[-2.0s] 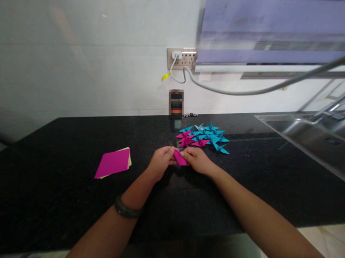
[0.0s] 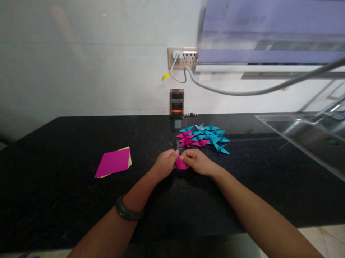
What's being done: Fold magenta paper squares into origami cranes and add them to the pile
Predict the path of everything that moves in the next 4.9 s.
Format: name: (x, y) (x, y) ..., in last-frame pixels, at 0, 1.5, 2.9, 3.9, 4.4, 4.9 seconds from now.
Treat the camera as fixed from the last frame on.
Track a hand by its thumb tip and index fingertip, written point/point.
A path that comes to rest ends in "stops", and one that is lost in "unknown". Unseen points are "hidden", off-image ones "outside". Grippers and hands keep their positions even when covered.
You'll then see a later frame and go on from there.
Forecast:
partly folded magenta paper: (181, 163) (180, 164) (181, 163) (179, 161) (178, 156) (178, 154)
left hand: (179, 151)/(178, 161) (179, 152)/(177, 162) (180, 151)/(178, 160) (177, 150)/(173, 159) (176, 147)/(175, 155) (179, 150)/(177, 153)

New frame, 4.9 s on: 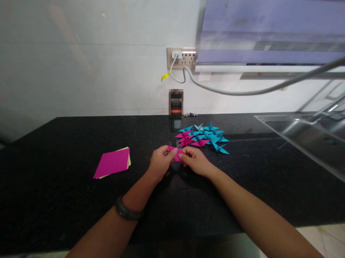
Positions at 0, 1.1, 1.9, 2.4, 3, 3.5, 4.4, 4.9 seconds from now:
right hand: (178, 156)/(182, 160) (180, 153)/(183, 156) (181, 154)/(181, 152) (184, 152)/(183, 153) (179, 151)/(181, 155) (179, 152)/(182, 155) (180, 154)/(182, 156) (179, 151)/(182, 155)

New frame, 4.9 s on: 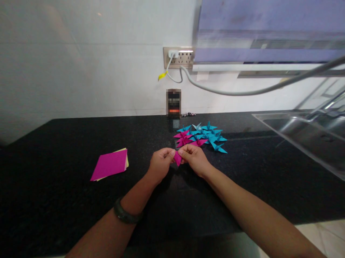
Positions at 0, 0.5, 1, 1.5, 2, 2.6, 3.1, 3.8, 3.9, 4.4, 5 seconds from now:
left hand: (176, 152)/(177, 156) (176, 152)/(176, 159) (180, 154)/(177, 152) (180, 155)/(175, 147) (177, 148)/(178, 153) (179, 152)/(176, 151) (178, 154)/(174, 152) (178, 153)/(177, 155) (177, 153)/(177, 155) (178, 153)/(177, 154) (179, 153)/(177, 157)

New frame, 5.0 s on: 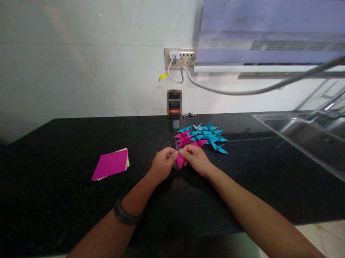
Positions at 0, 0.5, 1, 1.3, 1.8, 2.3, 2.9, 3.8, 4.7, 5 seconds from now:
partly folded magenta paper: (180, 161) (180, 162) (177, 164) (177, 164) (178, 151) (177, 153) (176, 157) (176, 148) stops
left hand: (179, 153)/(178, 157) (179, 154)/(177, 159) (178, 151)/(176, 159) (179, 151)/(176, 162) (180, 154)/(179, 155) (174, 147)/(171, 151) (175, 149)/(175, 153) (174, 147)/(175, 151) (175, 147)/(178, 150) (172, 146)/(177, 149)
right hand: (179, 152)/(183, 157) (179, 152)/(184, 158) (178, 156)/(182, 161) (179, 155)/(184, 161) (179, 151)/(180, 145) (179, 155)/(177, 152) (177, 153)/(178, 162) (181, 148)/(182, 158) (183, 150)/(180, 143) (182, 151)/(178, 142)

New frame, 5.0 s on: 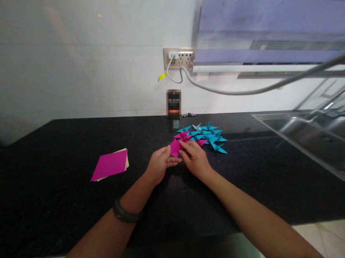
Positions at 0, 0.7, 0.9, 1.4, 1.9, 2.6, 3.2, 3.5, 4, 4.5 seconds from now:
left hand: (171, 146)/(176, 149) (171, 145)/(175, 149) (171, 145)/(175, 149) (174, 147)/(176, 151) (171, 147)/(175, 151) (178, 150)/(180, 151) (178, 153)/(181, 153) (178, 151)/(180, 153) (179, 152)/(182, 153) (182, 155)/(184, 151)
right hand: (181, 151)/(177, 142) (181, 151)/(177, 143) (181, 152)/(176, 143) (181, 153)/(179, 146) (178, 154)/(176, 146) (179, 151)/(181, 156) stops

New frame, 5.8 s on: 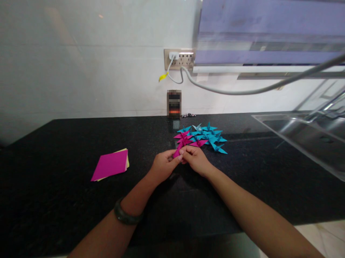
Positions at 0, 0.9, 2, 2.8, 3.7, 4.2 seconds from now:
left hand: (182, 157)/(183, 152) (178, 156)/(184, 152) (179, 156)/(185, 155) (179, 152)/(179, 156) (177, 149)/(176, 156) (175, 147)/(176, 156)
right hand: (178, 152)/(180, 157) (178, 153)/(180, 157) (178, 152)/(181, 157) (181, 150)/(182, 155) (178, 154)/(173, 157) (176, 157)/(173, 154)

